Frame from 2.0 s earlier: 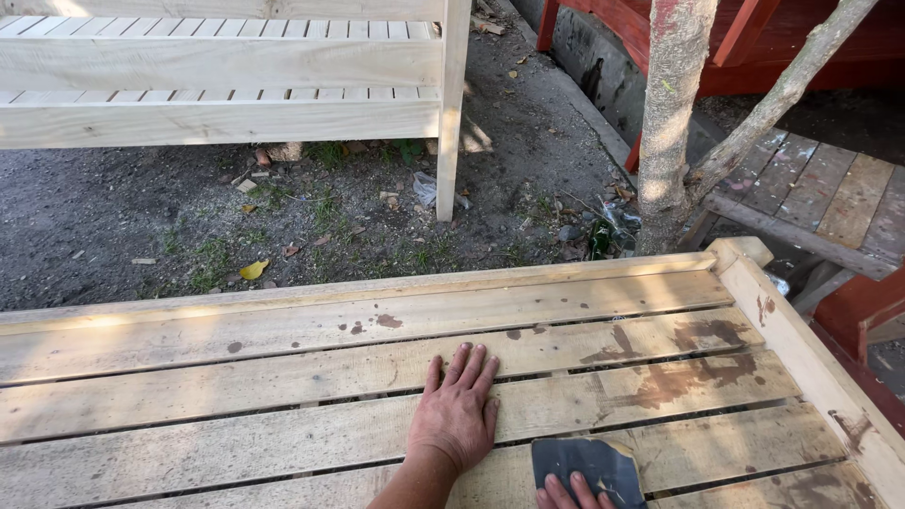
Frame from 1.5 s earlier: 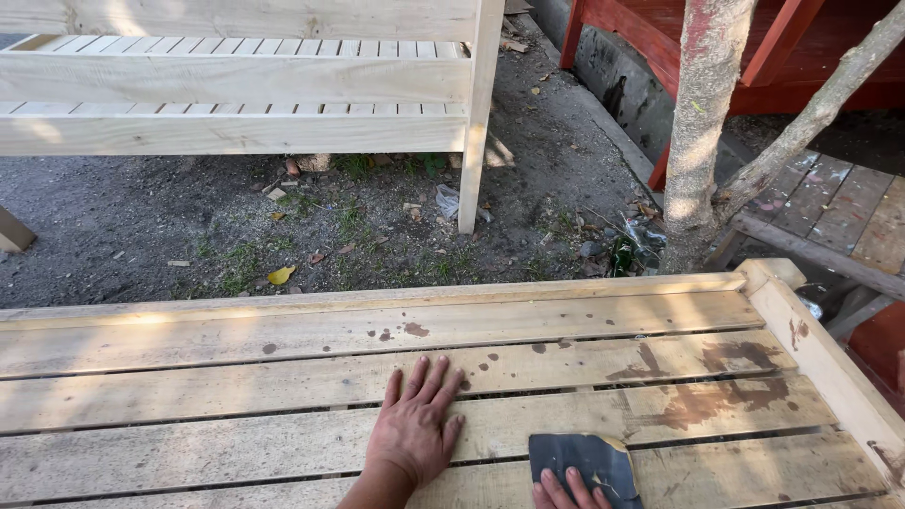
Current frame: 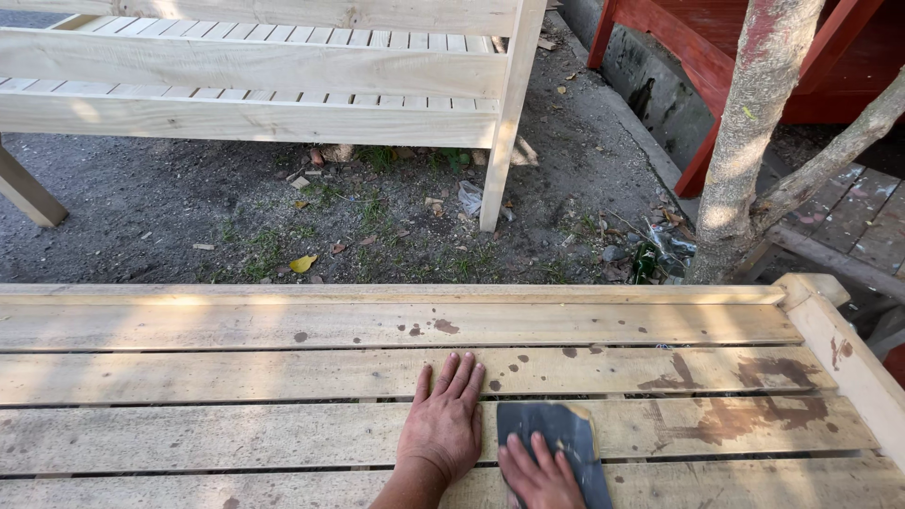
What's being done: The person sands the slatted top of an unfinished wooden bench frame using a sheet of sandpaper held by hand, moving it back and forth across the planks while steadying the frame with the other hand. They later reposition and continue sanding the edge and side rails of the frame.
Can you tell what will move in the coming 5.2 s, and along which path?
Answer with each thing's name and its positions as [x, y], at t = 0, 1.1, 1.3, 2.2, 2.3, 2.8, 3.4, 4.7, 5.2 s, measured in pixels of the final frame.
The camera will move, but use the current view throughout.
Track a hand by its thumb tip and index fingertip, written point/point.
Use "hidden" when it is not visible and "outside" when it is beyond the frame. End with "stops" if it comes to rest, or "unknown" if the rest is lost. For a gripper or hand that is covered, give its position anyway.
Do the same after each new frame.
dark gray sandpaper sheet: [552, 452] [735, 421] [622, 418] [544, 448] [538, 409] [511, 401] [497, 388] [681, 412] [676, 382]
left hand: [478, 406]/[476, 362] [472, 400]/[472, 359] [471, 400]/[471, 358] [459, 406]/[462, 359] [449, 403]/[453, 361] [401, 393]/[389, 347] [405, 393]/[393, 349] [401, 387]/[390, 345] [398, 384]/[385, 343]
right hand: [504, 493]/[496, 445] [675, 408]/[673, 380] [575, 419]/[576, 386] [495, 476]/[484, 434] [502, 430]/[495, 394] [472, 417]/[471, 384] [462, 422]/[454, 385] [619, 400]/[624, 370] [615, 371]/[618, 347]

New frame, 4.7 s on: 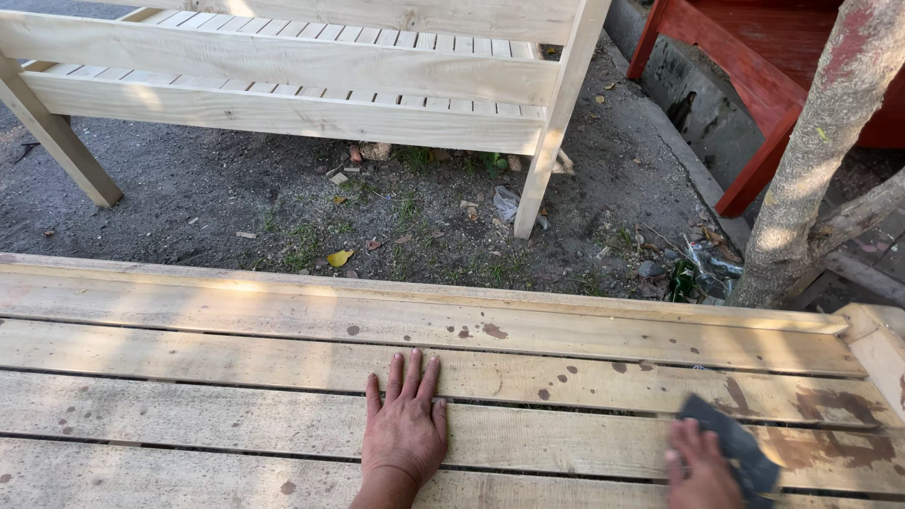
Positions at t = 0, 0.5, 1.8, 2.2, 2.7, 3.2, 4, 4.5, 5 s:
dark gray sandpaper sheet: [727, 452] [722, 420] [581, 424] [551, 425] [549, 415] [690, 402] [606, 391] [686, 407] [683, 429]
left hand: [440, 401]/[430, 358] [437, 398]/[425, 355] [440, 400]/[428, 357] [443, 402]/[429, 358] [444, 402]/[430, 358] [439, 400]/[423, 357] [400, 397]/[376, 356] [394, 401]/[382, 356] [387, 390]/[371, 348]
right hand: [659, 434]/[665, 402] [656, 402]/[659, 377] [537, 434]/[530, 395] [507, 442]/[502, 402] [505, 430]/[497, 390] [640, 393]/[638, 365] [554, 390]/[567, 357] [619, 391]/[634, 359] [629, 424]/[637, 386]

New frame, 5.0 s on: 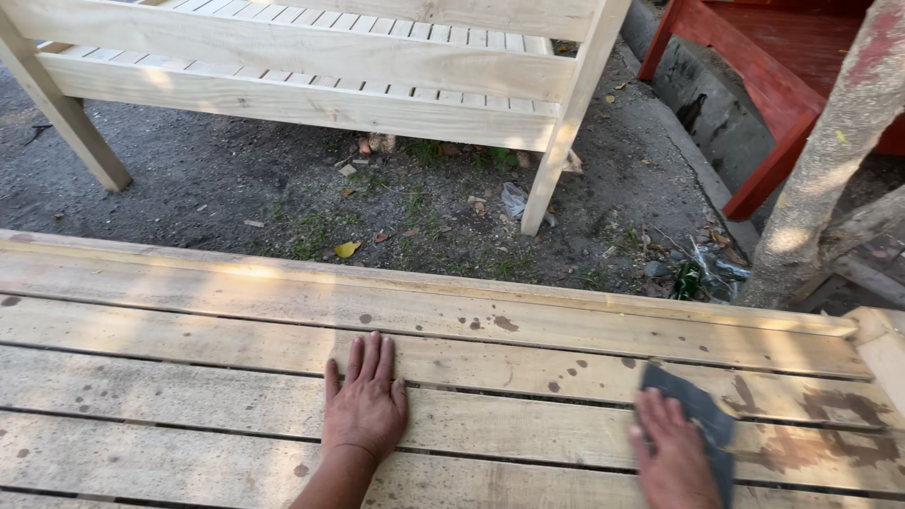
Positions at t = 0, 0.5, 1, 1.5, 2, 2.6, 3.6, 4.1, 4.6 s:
dark gray sandpaper sheet: [687, 427] [720, 455] [752, 449] [690, 431] [669, 462] outside [589, 487] [585, 483] outside
left hand: [396, 381]/[381, 339] [517, 407]/[497, 356] [516, 404]/[493, 354] [511, 407]/[490, 357] unknown
right hand: [634, 421]/[643, 384] [668, 441]/[665, 408] [699, 439]/[704, 410] [639, 431]/[644, 401] [619, 471]/[620, 433] [645, 490]/[645, 481] [537, 475]/[537, 446] [562, 473]/[541, 461] outside/[653, 471]

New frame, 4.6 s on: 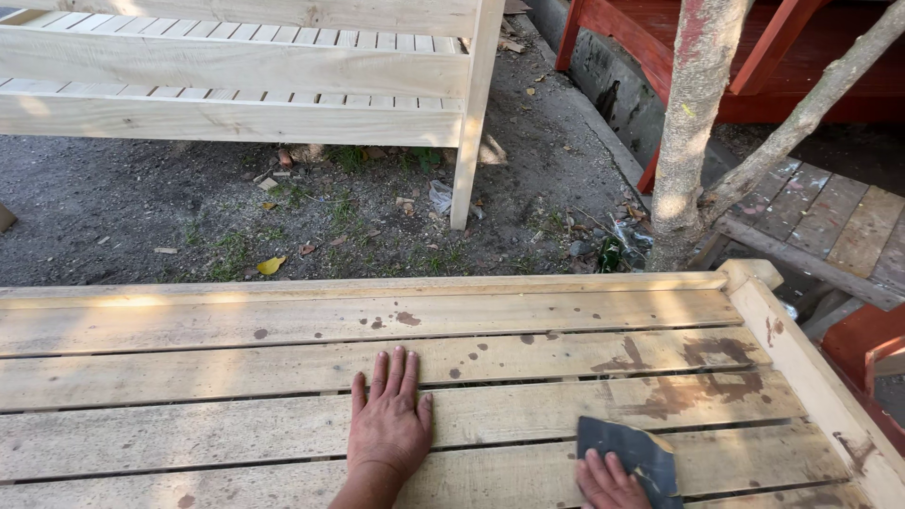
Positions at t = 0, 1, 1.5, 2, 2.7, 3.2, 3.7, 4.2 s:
dark gray sandpaper sheet: [628, 465] [671, 449] [762, 479] [734, 489] [703, 424] [704, 412] [694, 411] [687, 408]
left hand: [427, 395]/[410, 353] [531, 418]/[508, 367] [533, 419]/[510, 369] [534, 420]/[511, 369] [539, 419]/[515, 369] stops
right hand: [584, 480]/[578, 438] [629, 453]/[629, 420] [700, 466]/[710, 427] [678, 477]/[676, 437] [658, 427]/[659, 398] [661, 418]/[661, 389] [653, 421]/[650, 390] [644, 421]/[644, 389]

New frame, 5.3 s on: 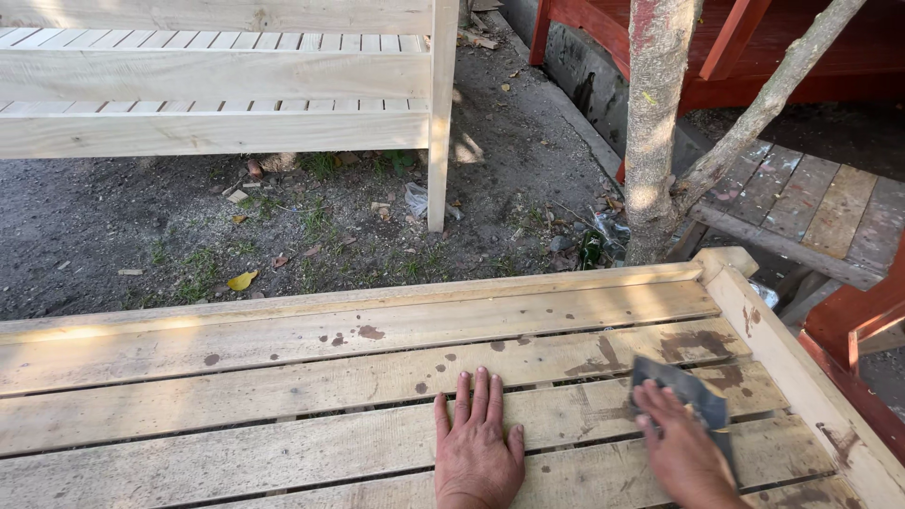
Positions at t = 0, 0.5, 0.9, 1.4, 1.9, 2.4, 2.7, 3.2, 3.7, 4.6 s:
dark gray sandpaper sheet: [682, 414] [613, 419] [680, 429] [656, 411] [633, 449] [581, 455] outside outside outside outside
left hand: [517, 427]/[490, 374] [513, 417]/[492, 368] [514, 417]/[491, 368] [513, 417]/[491, 370] [493, 448]/[483, 394] [487, 449]/[476, 395] [490, 444]/[478, 393] [492, 437]/[476, 384] [603, 488]/[582, 424] [609, 491]/[587, 425]
right hand: [641, 421]/[637, 390] [581, 432]/[580, 395] [634, 426]/[639, 394] [609, 415]/[609, 385] [582, 463]/[576, 424] [536, 474]/[529, 436] [552, 490]/[544, 475] outside/[540, 491] outside/[673, 480] outside/[706, 497]

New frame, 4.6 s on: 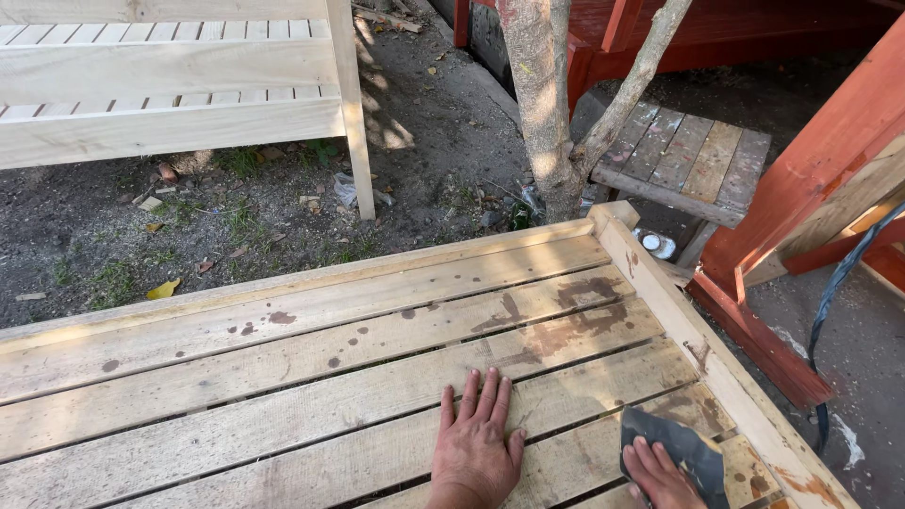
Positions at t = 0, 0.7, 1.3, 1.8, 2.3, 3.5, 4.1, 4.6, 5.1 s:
dark gray sandpaper sheet: [673, 460] [642, 426] [612, 455] [599, 467] [570, 466] hidden [446, 410] [412, 412] [360, 412]
left hand: [520, 430]/[501, 376] [521, 428]/[502, 376] [521, 430]/[502, 376] [521, 429]/[504, 377] [508, 416]/[500, 379] [366, 393]/[360, 353] [366, 399]/[352, 356] [231, 405]/[218, 362] [237, 411]/[221, 368]
right hand: [627, 461]/[621, 427] [599, 444]/[599, 407] [574, 470]/[565, 436] [547, 484]/[544, 442] [521, 477]/[514, 438] unknown

